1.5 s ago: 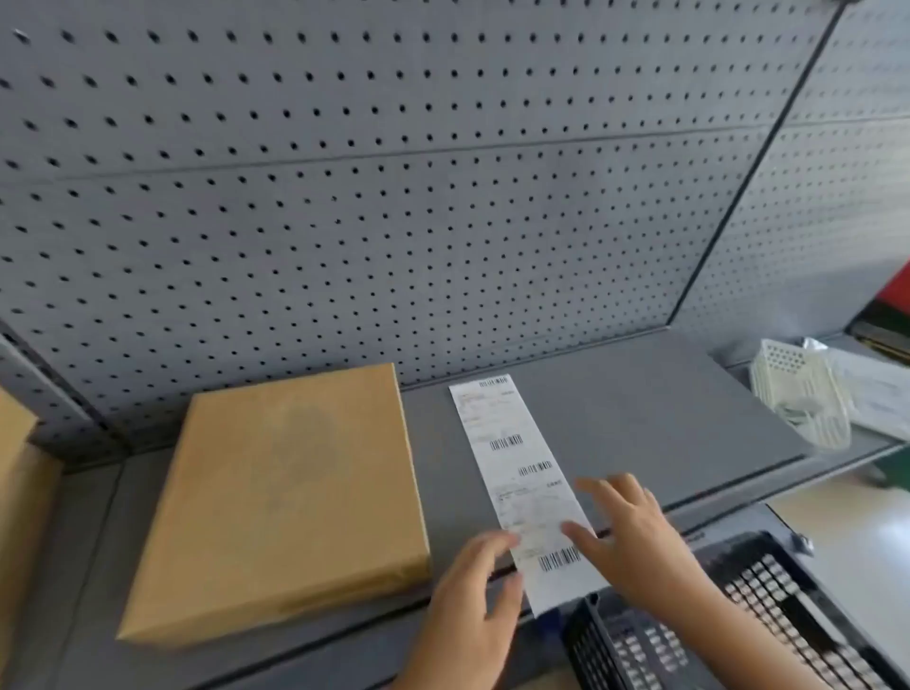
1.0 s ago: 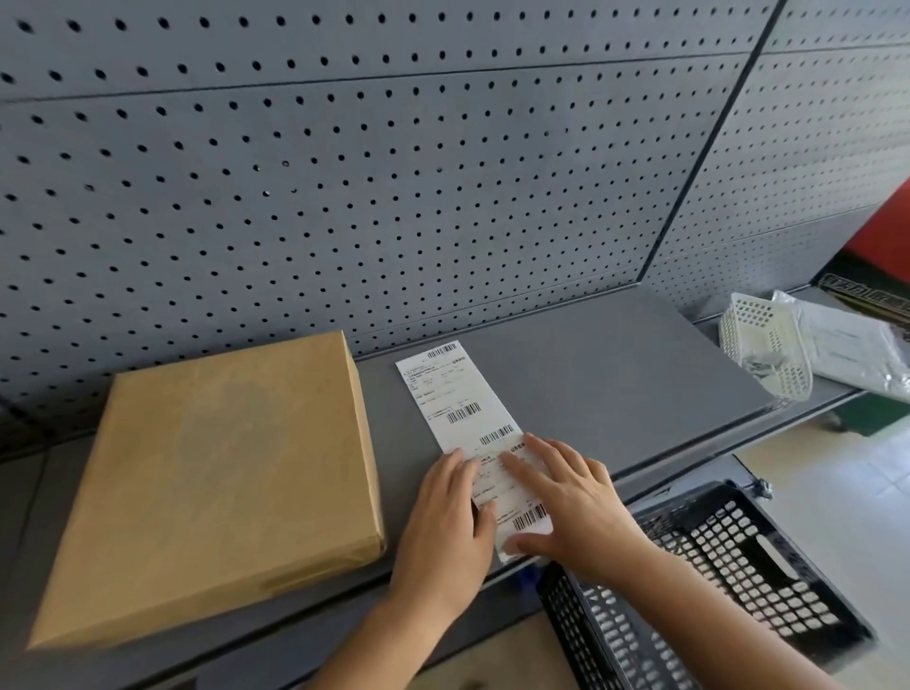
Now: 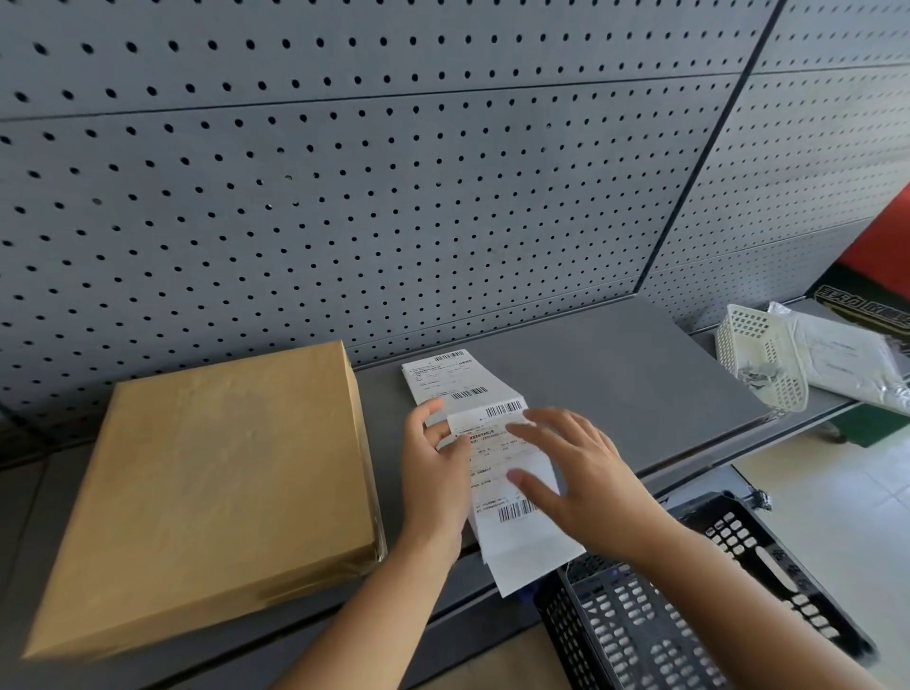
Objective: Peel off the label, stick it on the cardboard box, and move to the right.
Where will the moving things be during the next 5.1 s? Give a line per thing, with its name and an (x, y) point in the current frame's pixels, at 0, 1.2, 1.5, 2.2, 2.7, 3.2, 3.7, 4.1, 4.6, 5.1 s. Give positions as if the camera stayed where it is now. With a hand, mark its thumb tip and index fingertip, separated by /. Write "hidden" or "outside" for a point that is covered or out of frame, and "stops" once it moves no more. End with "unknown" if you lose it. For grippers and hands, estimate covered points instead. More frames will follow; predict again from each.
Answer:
white shipping label: (503, 472) (501, 459) (504, 462) (506, 462) (506, 465) (502, 462) (487, 466) (485, 451) (466, 443) (507, 351)
white shipping label: (452, 378) (449, 358) (453, 357) (449, 361) (449, 363) (447, 366) (449, 358) (446, 357) (451, 365) hidden
white label backing strip: (498, 462) (492, 466) (493, 469) (492, 474) (492, 477) (492, 479) (497, 483) (497, 493) (502, 489) (503, 482)
left hand: (460, 437)/(446, 401) (455, 387)/(445, 373) (460, 389)/(448, 373) (457, 396)/(456, 379) (458, 394)/(463, 381) (458, 392)/(459, 386) (462, 382)/(458, 381) (461, 376)/(449, 379) (448, 381)/(434, 373) (454, 415)/(469, 402)
right hand: (510, 469)/(504, 418) (488, 402)/(484, 397) (490, 400)/(490, 398) (483, 405)/(480, 405) (477, 408)/(474, 406) (481, 408)/(484, 394) (476, 404)/(481, 384) (472, 397)/(466, 383) (503, 375)/(499, 371) (563, 279)/(551, 273)

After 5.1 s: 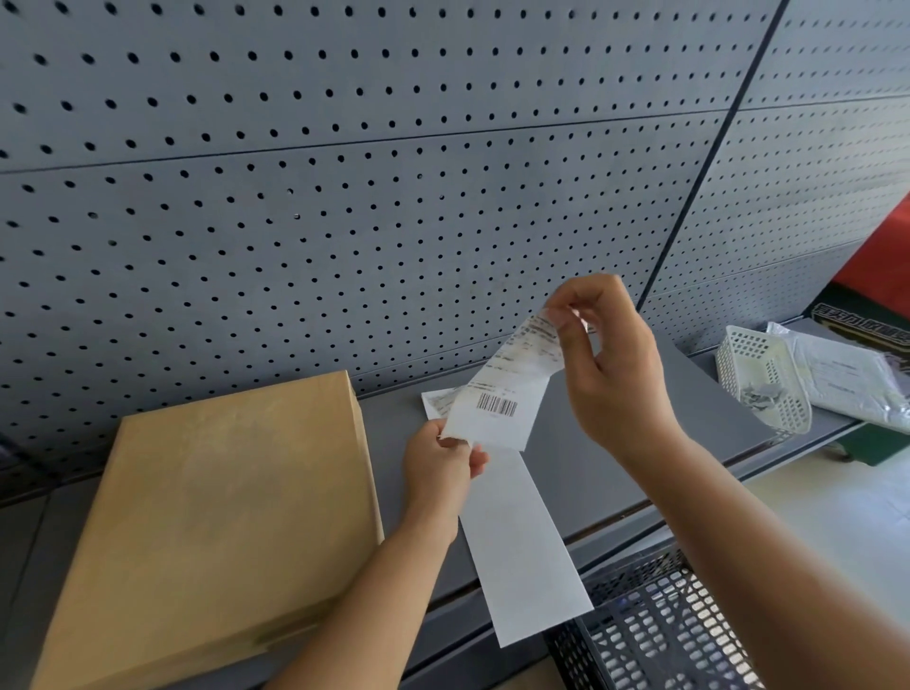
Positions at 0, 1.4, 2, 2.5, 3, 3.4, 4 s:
white shipping label: (512, 384) (466, 399) (261, 484) (166, 484) (225, 493) (237, 493) (236, 500)
left hand: (458, 444)/(473, 431) (399, 433)/(430, 414) (243, 430)/(257, 421) (112, 458)/(140, 453) (174, 472)/(183, 465) (192, 473)/(180, 454) (202, 465)/(199, 414)
right hand: (565, 312)/(553, 307) (510, 312)/(493, 301) (256, 371)/(220, 331) (223, 439)/(214, 464) (260, 455)/(261, 456) (268, 458)/(278, 437) (263, 452)/(268, 422)

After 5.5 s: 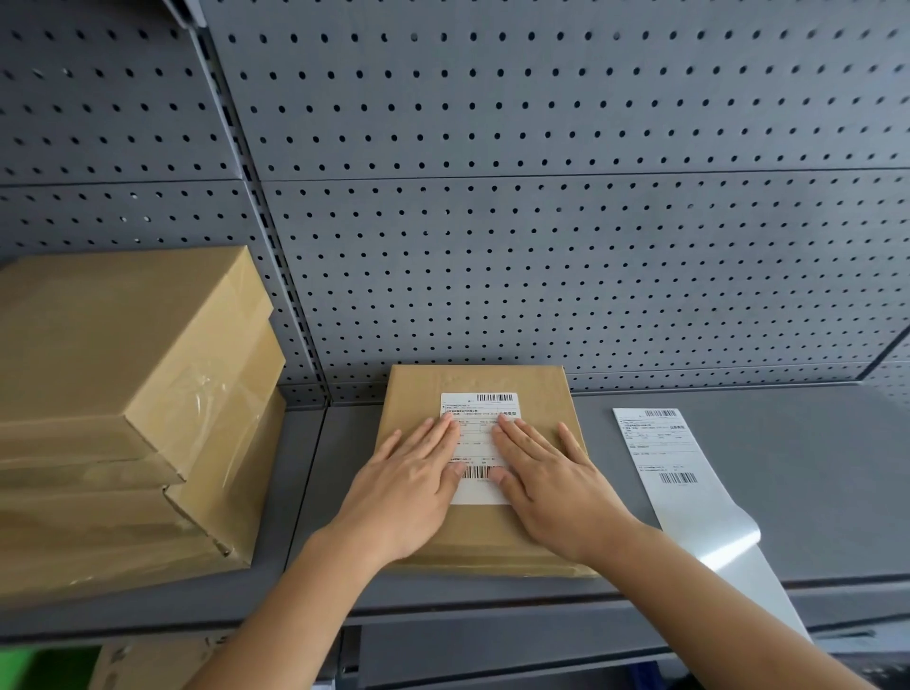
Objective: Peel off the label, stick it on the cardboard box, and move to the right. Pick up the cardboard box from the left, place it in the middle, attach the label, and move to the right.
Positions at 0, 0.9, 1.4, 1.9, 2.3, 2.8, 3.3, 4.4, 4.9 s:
tape-wrapped cardboard box: (481, 467) (481, 467) (481, 467) (486, 471) (623, 421) (895, 408) (906, 438) (840, 440) (840, 440)
white shipping label: (479, 447) (479, 447) (479, 447) (484, 448) (607, 403) (879, 389) (900, 423) (886, 431) (886, 431)
left hand: (461, 458)/(459, 409) (455, 513)/(449, 446) (387, 463)/(354, 429) (423, 476)/(421, 464) (535, 427)/(525, 409) (793, 408)/(768, 392) (837, 445)/(795, 433) (615, 281)/(561, 253) (124, 199)/(88, 172)
right hand: (501, 469)/(495, 419) (509, 530)/(510, 475) (576, 477)/(600, 428) (550, 478)/(549, 462) (687, 437)/(676, 422) outside outside (748, 300)/(735, 273) (404, 246)/(399, 221)

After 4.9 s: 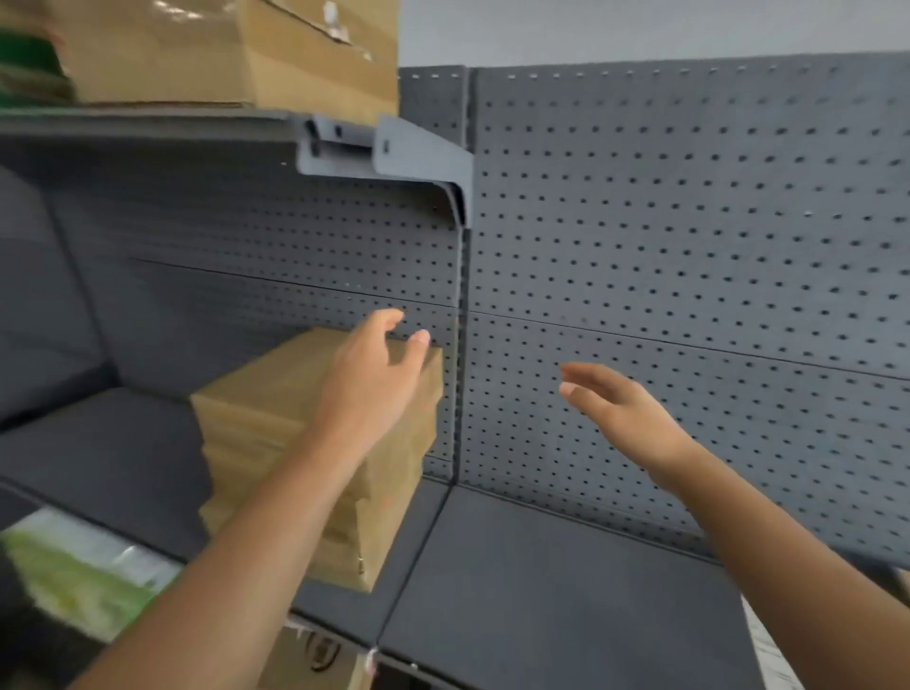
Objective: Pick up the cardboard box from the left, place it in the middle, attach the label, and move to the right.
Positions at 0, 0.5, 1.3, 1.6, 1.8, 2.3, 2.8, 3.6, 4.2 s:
flat brown cardboard box: (291, 391) (316, 389) (396, 425) (546, 466) (598, 505) (593, 573) stops
white shipping label: (800, 652) (800, 652) (800, 652) (800, 652) (800, 652) (800, 652) (800, 652) (800, 652) (816, 611)
white label backing strip: (765, 647) (765, 647) (765, 647) (765, 647) (765, 647) (765, 647) (765, 647) (765, 647) outside
left hand: (421, 325)/(402, 305) (221, 360)/(207, 365) (327, 393)/(314, 408) (463, 443)/(446, 427) (517, 484)/(494, 460) (530, 553)/(492, 531) (531, 559)/(492, 510) (823, 676)/(815, 634) (794, 614)/(780, 606)
right hand: (563, 379)/(560, 360) (407, 370)/(432, 361) (493, 417)/(483, 400) (637, 460)/(622, 439) (694, 506)/(681, 484) (674, 594)/(659, 563) (711, 596)/(709, 574) outside outside/(902, 615)

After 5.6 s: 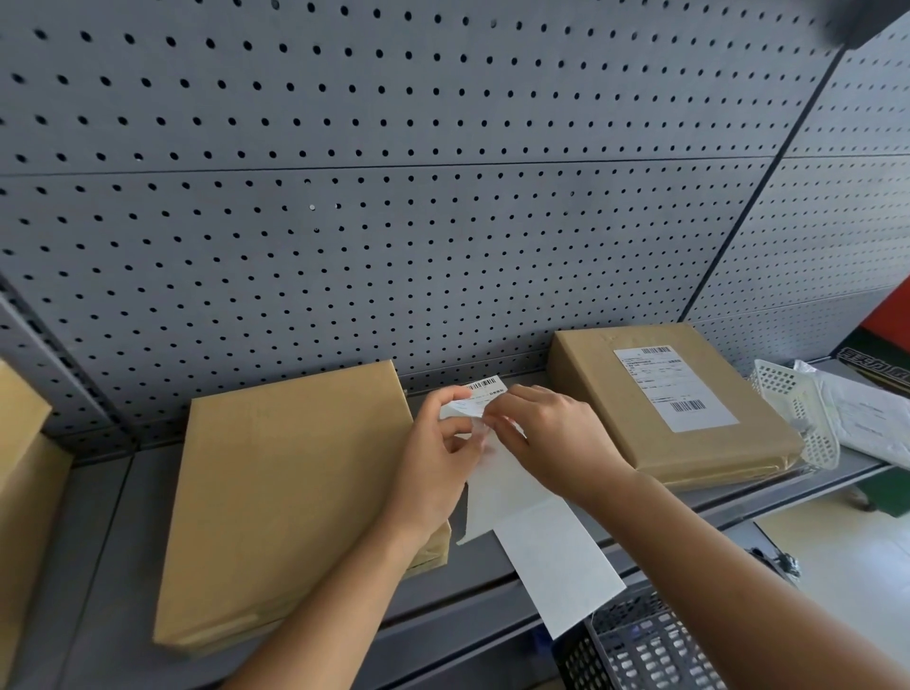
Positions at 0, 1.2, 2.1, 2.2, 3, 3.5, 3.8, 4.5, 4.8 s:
white shipping label: (476, 396) (490, 388) (483, 404) (487, 403) (526, 303) (545, 283) (530, 284) (388, 406) (291, 455)
white label backing strip: (512, 498) (517, 480) (512, 484) (509, 483) (511, 467) (519, 457) (523, 458) (444, 467) (444, 467)
left hand: (484, 429)/(474, 397) (484, 432)/(463, 383) (473, 425)/(438, 369) (473, 425)/(436, 368) (475, 436)/(436, 362) (473, 438)/(442, 363) (501, 436)/(449, 380) (353, 393)/(364, 392) (281, 418)/(292, 421)
right hand: (492, 419)/(494, 421) (514, 385)/(513, 388) (492, 417)/(496, 400) (494, 431)/(498, 408) (559, 258)/(545, 259) (581, 230)/(566, 226) (577, 258)/(563, 254) (449, 454)/(419, 420) (377, 409)/(358, 414)

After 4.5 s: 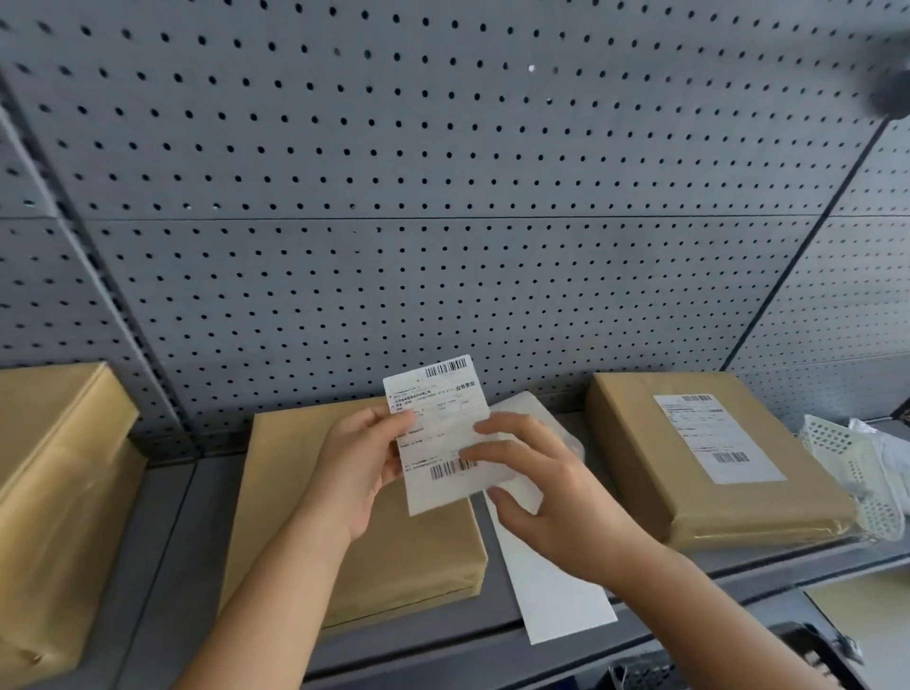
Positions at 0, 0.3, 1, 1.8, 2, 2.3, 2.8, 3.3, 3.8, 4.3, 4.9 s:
white shipping label: (445, 434) (350, 473) (299, 493) (319, 489) (315, 494) stops
left hand: (403, 420)/(413, 420) (339, 438)/(348, 441) (302, 461)/(312, 460) (309, 466)/(301, 448) (312, 460)/(301, 426) (329, 462)/(330, 419) (314, 469)/(312, 425) (316, 534)/(332, 463) (291, 522)/(285, 464) (310, 595)/(312, 511) (233, 541)/(208, 508)
right hand: (492, 484)/(466, 449) (426, 437)/(407, 440) (379, 449)/(377, 462) (385, 454)/(391, 439) (389, 448)/(397, 426) (344, 460)/(340, 434) (358, 465)/(369, 425) (315, 531)/(330, 469) (357, 529)/(382, 462) (320, 606)/(345, 515) (440, 510)/(473, 456)

